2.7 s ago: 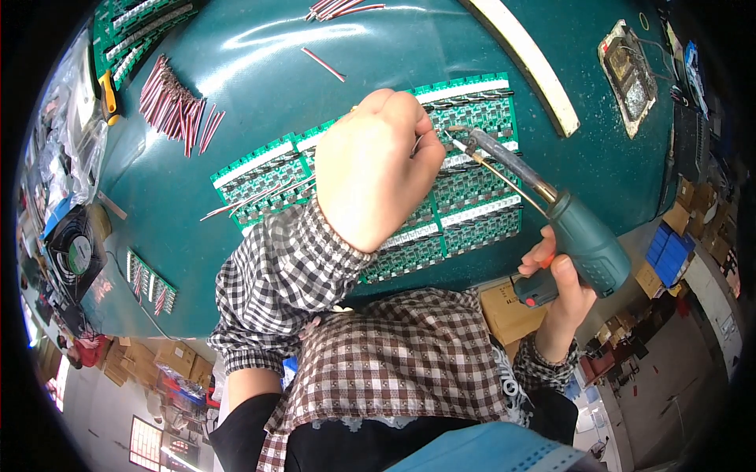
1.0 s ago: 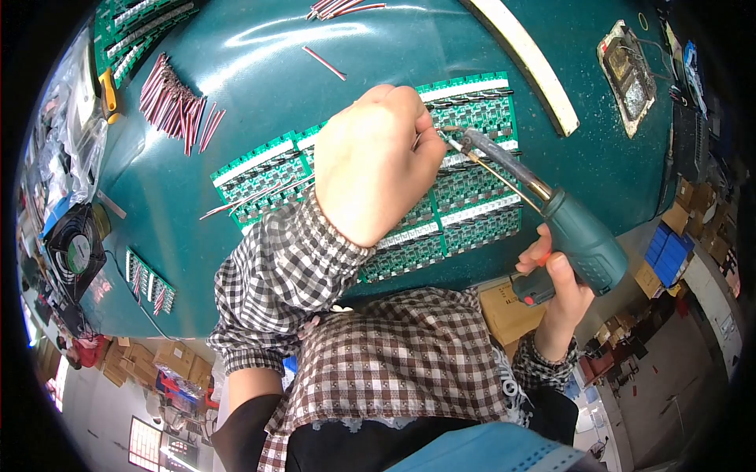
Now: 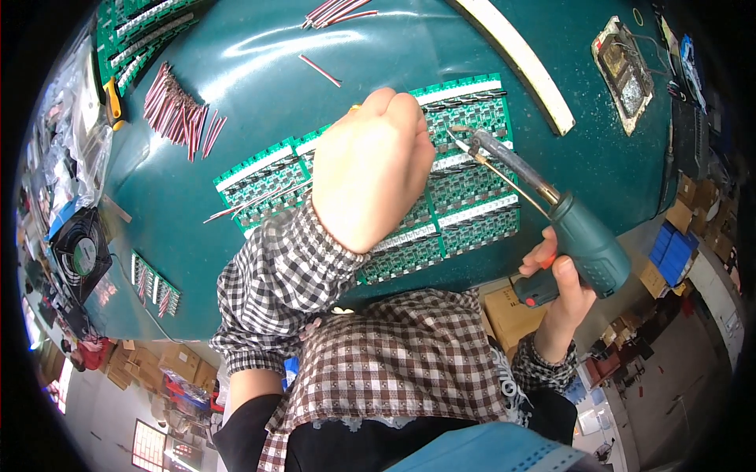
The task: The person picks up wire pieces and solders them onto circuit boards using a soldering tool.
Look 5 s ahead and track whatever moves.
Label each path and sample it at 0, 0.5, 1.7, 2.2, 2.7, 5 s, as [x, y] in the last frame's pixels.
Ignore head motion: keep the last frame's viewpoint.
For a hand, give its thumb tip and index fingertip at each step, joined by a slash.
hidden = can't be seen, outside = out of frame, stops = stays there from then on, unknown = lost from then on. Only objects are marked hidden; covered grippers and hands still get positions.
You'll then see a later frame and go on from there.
right hand: [556, 259]/[553, 225] [551, 262]/[547, 226] [538, 262]/[540, 228] [541, 263]/[542, 229] [538, 262]/[540, 228] [545, 265]/[544, 231]

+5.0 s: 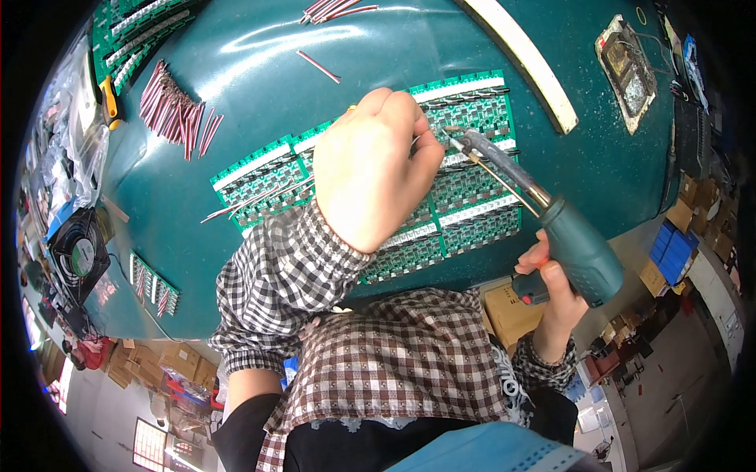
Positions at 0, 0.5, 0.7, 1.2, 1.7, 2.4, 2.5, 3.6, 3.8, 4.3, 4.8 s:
green soldering gun: [566, 230] [585, 231] [615, 227] [665, 232] [628, 249] [601, 229] [610, 229] [608, 157] [629, 177] [619, 187] [604, 158]
short red, white and black wire: [318, 66] [318, 66] [318, 66] [318, 66] [318, 66] [318, 66] [331, 72] [505, 192] [511, 204] [509, 174] [506, 193]
short red, white and black wire: hidden [412, 142] [417, 140] [413, 138] [404, 142] [390, 151] [387, 152] hidden hidden hidden hidden
right hand: [545, 263]/[544, 228] [570, 262]/[559, 226] [612, 253]/[587, 221] [653, 221]/[652, 210] [622, 271]/[603, 240] [594, 259]/[568, 226] [602, 255]/[576, 224] [539, 203]/[568, 152] [539, 197]/[581, 152] [550, 202]/[583, 165] [520, 191]/[559, 148]

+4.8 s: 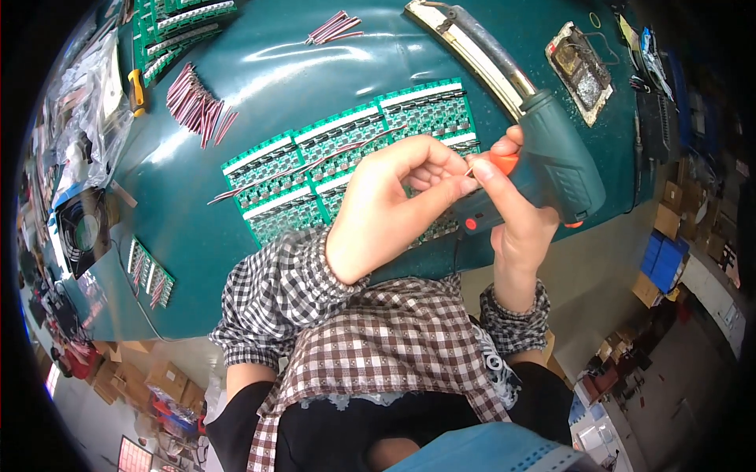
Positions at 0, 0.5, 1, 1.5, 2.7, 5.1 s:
green soldering gun: [549, 132] [547, 133] [567, 153] [587, 196] [557, 204] [544, 196]
short red, white and black wire: [468, 172] [462, 157] [429, 140] [383, 143] [401, 137] [401, 136]
left hand: [465, 185]/[461, 178] [458, 168]/[458, 163] [421, 149]/[420, 141] [393, 131]/[389, 125] [405, 129]/[401, 123] [404, 127]/[400, 121]
right hand: [480, 170]/[509, 131] [477, 158]/[512, 130] [494, 172]/[528, 146] [586, 231]/[556, 189] [543, 230]/[532, 200] [528, 221]/[524, 198]

